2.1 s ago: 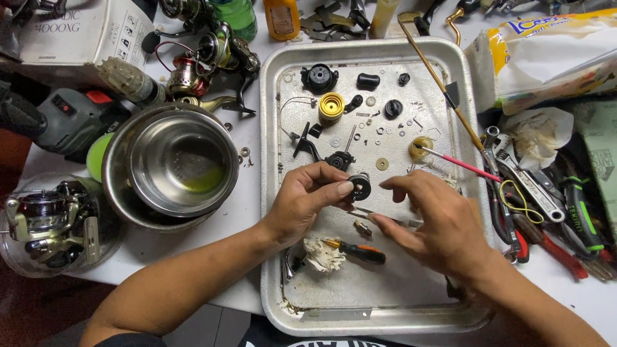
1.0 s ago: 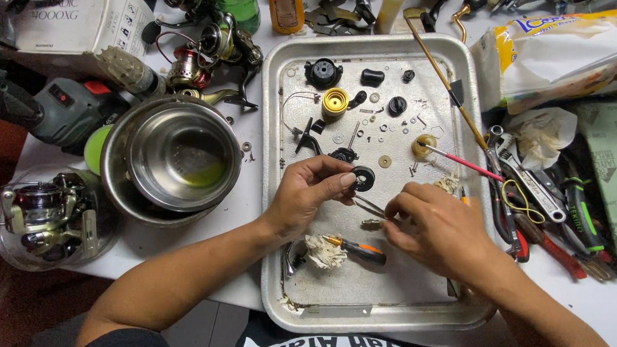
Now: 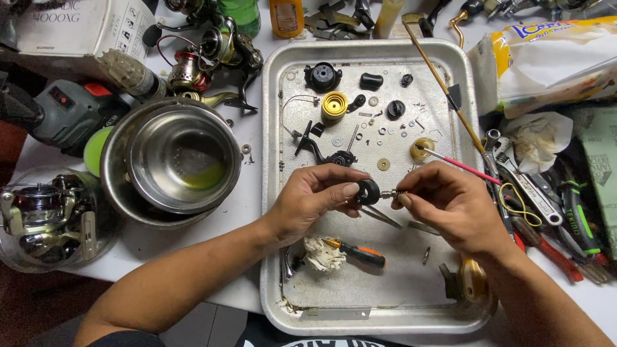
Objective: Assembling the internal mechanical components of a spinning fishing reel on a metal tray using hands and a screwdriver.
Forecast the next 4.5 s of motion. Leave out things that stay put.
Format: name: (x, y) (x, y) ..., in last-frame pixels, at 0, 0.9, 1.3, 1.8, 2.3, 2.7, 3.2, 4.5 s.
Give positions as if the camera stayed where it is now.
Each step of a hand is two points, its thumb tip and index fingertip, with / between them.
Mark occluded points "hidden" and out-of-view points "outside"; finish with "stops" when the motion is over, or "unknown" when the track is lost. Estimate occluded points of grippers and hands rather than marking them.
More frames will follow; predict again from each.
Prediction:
round black clutch housing: (367, 192) (371, 197) (373, 201) (373, 202) (375, 208) (375, 211) (380, 210) (370, 207)
metal pinion gear with bearing: (389, 194) (382, 198) (380, 202) (380, 203) (367, 208) (383, 212) (387, 212) (380, 213)
left hand: (358, 186)/(365, 175) (361, 198)/(371, 182) (371, 217)/(373, 184) (371, 218)/(374, 185) (368, 222)/(373, 189) (373, 226)/(379, 192) (374, 222)/(385, 189) (375, 227)/(380, 191)
right hand: (401, 201)/(399, 187) (392, 205)/(393, 193) (385, 211)/(385, 201) (386, 203)/(380, 202) (388, 205)/(382, 220) (390, 208)/(389, 226) (394, 203)/(396, 217) (384, 216)/(385, 207)

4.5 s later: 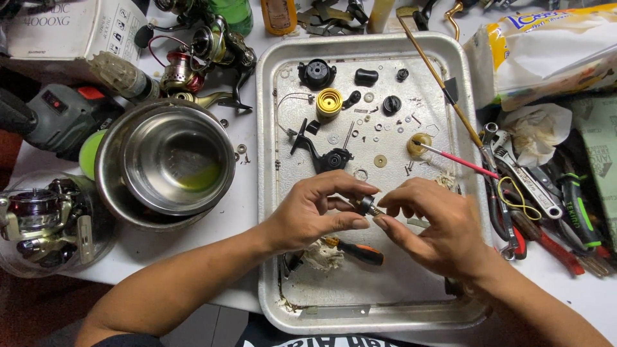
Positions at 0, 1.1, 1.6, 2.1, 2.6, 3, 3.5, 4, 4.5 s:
round black clutch housing: (365, 205) (342, 167) (352, 204) (343, 215) stops
metal pinion gear with bearing: (375, 211) (371, 196) (369, 200) (375, 183) (382, 165) (409, 145) (419, 152) (419, 155) (383, 170)
black reel body with shaft: (334, 160) (334, 160) (334, 160) (334, 160) (332, 164) (334, 174) (344, 183) stops
left hand: (370, 226)/(375, 189) (345, 183)/(342, 156) (349, 210)/(359, 199) (347, 222)/(345, 207) (341, 178)/(320, 155) (334, 185)/(328, 161) (337, 189)/(339, 166) stops
right hand: (379, 214)/(381, 205) (380, 205)/(387, 195) (377, 206)/(383, 192) (365, 210)/(369, 195) (388, 167)/(387, 160) (424, 143)/(427, 133) (435, 149)/(439, 139) (435, 153)/(436, 144) (395, 170)/(396, 167)

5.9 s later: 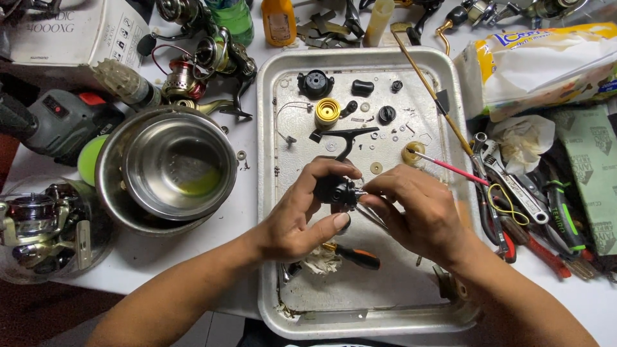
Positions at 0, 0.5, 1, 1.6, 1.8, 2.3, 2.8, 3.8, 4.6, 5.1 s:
round black clutch housing: (339, 222) (339, 222) (339, 222) (339, 222) (339, 222) (339, 222) (339, 222) (339, 222) (344, 209) (355, 206)
metal pinion gear with bearing: (359, 195) (357, 199) (358, 197) (358, 197) (357, 194) (326, 164) hidden hidden (314, 200) (310, 198)
black reel body with shaft: (336, 190) (336, 196) (335, 193) (338, 193) (337, 191) (307, 168) (304, 197) (308, 194) (300, 187) (295, 185)
crumpled stained tissue: (322, 260) (322, 260) (322, 260) (322, 260) (322, 260) (322, 260) (332, 202) (339, 165) (320, 153) (320, 153)
left hand: (343, 218)/(349, 170) (350, 220)/(350, 181) (349, 219)/(337, 180) (354, 218)/(356, 174) (351, 216)/(351, 176) (315, 183)/(313, 145) (316, 165)/(331, 165) (314, 151)/(321, 140) (317, 161)/(316, 141) (307, 154)/(309, 132)
right hand: (365, 193)/(361, 190) (364, 203)/(359, 199) (366, 202)/(360, 193) (368, 198)/(373, 207) (366, 199)/(371, 198) (343, 236)/(352, 206) (358, 208)/(358, 202) (360, 159)/(360, 148) (342, 222)/(344, 202) (361, 219)/(352, 188)

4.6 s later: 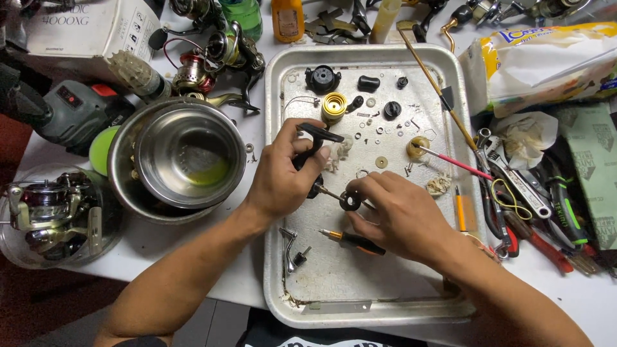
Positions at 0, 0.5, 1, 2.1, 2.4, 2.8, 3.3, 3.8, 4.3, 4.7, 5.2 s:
round black clutch housing: (350, 200) (363, 194) (407, 183) (385, 188) (360, 201) (359, 205) (369, 200) (368, 199) (349, 182) (354, 164) (350, 151)
metal pinion gear with bearing: (322, 189) (319, 186) (327, 198) (355, 195) (360, 196) (366, 197) (375, 199) (363, 186) (352, 175) (355, 156) (349, 142)
black reel body with shaft: (308, 175) (305, 173) (314, 177) (343, 196) (342, 200) (344, 203) (347, 198) (347, 197) (334, 189) (341, 177) (342, 168)
left hand: (326, 150)/(325, 132) (316, 142)/(318, 121) (331, 162)/(341, 163) (346, 177)/(359, 170) (343, 175)/(363, 172) (344, 186)/(363, 173) (351, 202)/(367, 156) (362, 199)/(362, 170) (340, 172)/(334, 151) (335, 157)/(336, 143) (331, 148)/(337, 138)
right hand: (348, 213)/(350, 193) (368, 208)/(360, 177) (431, 189)/(389, 173) (386, 206)/(387, 174) (363, 219)/(359, 185) (359, 223)/(358, 189) (369, 220)/(366, 183) (367, 219)/(355, 187) (352, 203)/(362, 203) (357, 188)/(356, 176) (351, 176)/(361, 165)

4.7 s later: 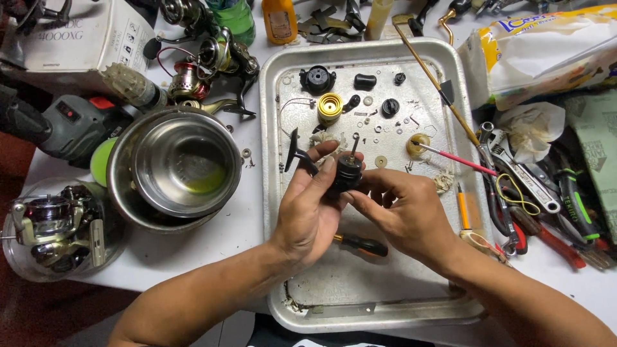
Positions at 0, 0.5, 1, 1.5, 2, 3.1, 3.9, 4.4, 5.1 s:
round black clutch housing: (349, 169) (343, 156) (346, 155) (347, 151) (347, 151) (381, 164) (360, 194) (353, 191) (349, 200)
metal pinion gear with bearing: (351, 160) (343, 147) (342, 145) hidden hidden hidden hidden hidden hidden
black reel body with shaft: (337, 182) (337, 173) (338, 172) (332, 164) (333, 165) (360, 172) (341, 189) (334, 187) (330, 191)
left hand: (330, 162)/(332, 147) (325, 153)/(331, 142) (335, 149)/(331, 141) (342, 151)/(332, 139) (348, 152)/(335, 141) (369, 149)/(362, 118) (368, 212)/(370, 155) (362, 203)/(363, 172) (349, 214)/(352, 172)
right hand: (354, 193)/(353, 181) (347, 182)/(356, 170) (348, 184)/(363, 170) (346, 170)/(356, 163) (346, 177)/(361, 170) (382, 170)/(370, 139) (372, 196)/(364, 181) (363, 199)/(366, 196) (368, 210)/(366, 203)

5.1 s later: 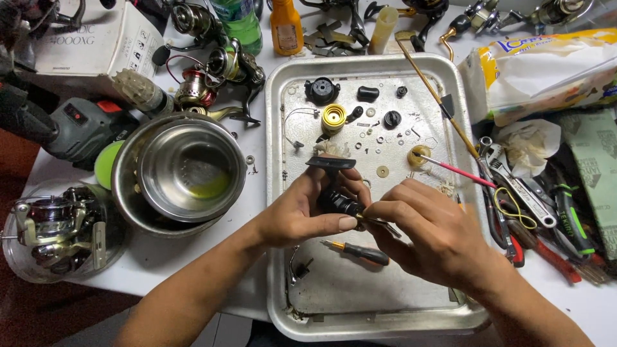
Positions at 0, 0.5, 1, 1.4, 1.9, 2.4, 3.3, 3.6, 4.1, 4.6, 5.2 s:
round black clutch housing: (352, 209) (358, 230) (351, 229) (353, 237) (353, 240) (355, 226) (354, 215) (356, 211) (360, 215) (350, 208) (359, 215)
metal pinion gear with bearing: hidden hidden (352, 229) (355, 242) (355, 245) (359, 233) hidden hidden hidden hidden hidden
black reel body with shaft: (335, 200) (345, 220) (341, 214) (340, 221) (341, 222) (341, 213) (340, 208) (340, 206) (342, 207) (336, 202) (343, 211)
left hand: (352, 223)/(355, 182) (347, 240)/(355, 197) (338, 231)/(345, 190) (339, 243)/(344, 193) (340, 245)/(343, 202) (350, 237)/(342, 196) (358, 233)/(361, 198) (361, 229)/(363, 196) (352, 233)/(369, 196) (364, 226)/(359, 203) (364, 232)/(365, 190)
right hand: (371, 219)/(369, 213) (363, 247)/(366, 232) (343, 243)/(375, 205) (346, 246)/(367, 211) (355, 255)/(362, 216) (364, 250)/(371, 219) (371, 219)/(371, 216) (370, 218)/(371, 209) (373, 225)/(367, 203) (366, 225)/(359, 202) (371, 221)/(374, 220)

